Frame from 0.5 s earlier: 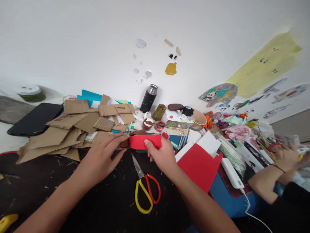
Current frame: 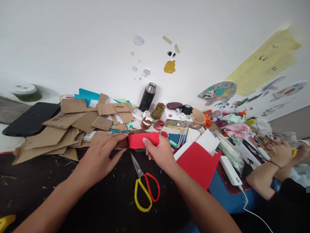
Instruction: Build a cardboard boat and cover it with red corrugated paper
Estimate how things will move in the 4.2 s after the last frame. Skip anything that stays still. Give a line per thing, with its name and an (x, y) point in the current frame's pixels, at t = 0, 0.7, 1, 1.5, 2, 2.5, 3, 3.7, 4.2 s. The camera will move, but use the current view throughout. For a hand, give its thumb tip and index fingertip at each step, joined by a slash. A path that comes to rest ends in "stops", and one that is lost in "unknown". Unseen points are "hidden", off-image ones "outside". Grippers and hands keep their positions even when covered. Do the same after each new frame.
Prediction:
left hand: (124, 147)/(128, 137) (126, 148)/(131, 142) (126, 149)/(130, 138) (127, 149)/(130, 138) (127, 150)/(130, 141) (127, 149)/(130, 141) (128, 150)/(130, 141) (129, 150)/(132, 145) (128, 150)/(131, 145)
right hand: (141, 138)/(147, 146) (139, 141)/(145, 148) (139, 139)/(143, 145) (139, 139)/(140, 140) (139, 140)/(142, 141) (137, 141)/(138, 144) (136, 140)/(138, 140) (137, 142)/(137, 141) (139, 142)/(140, 147)

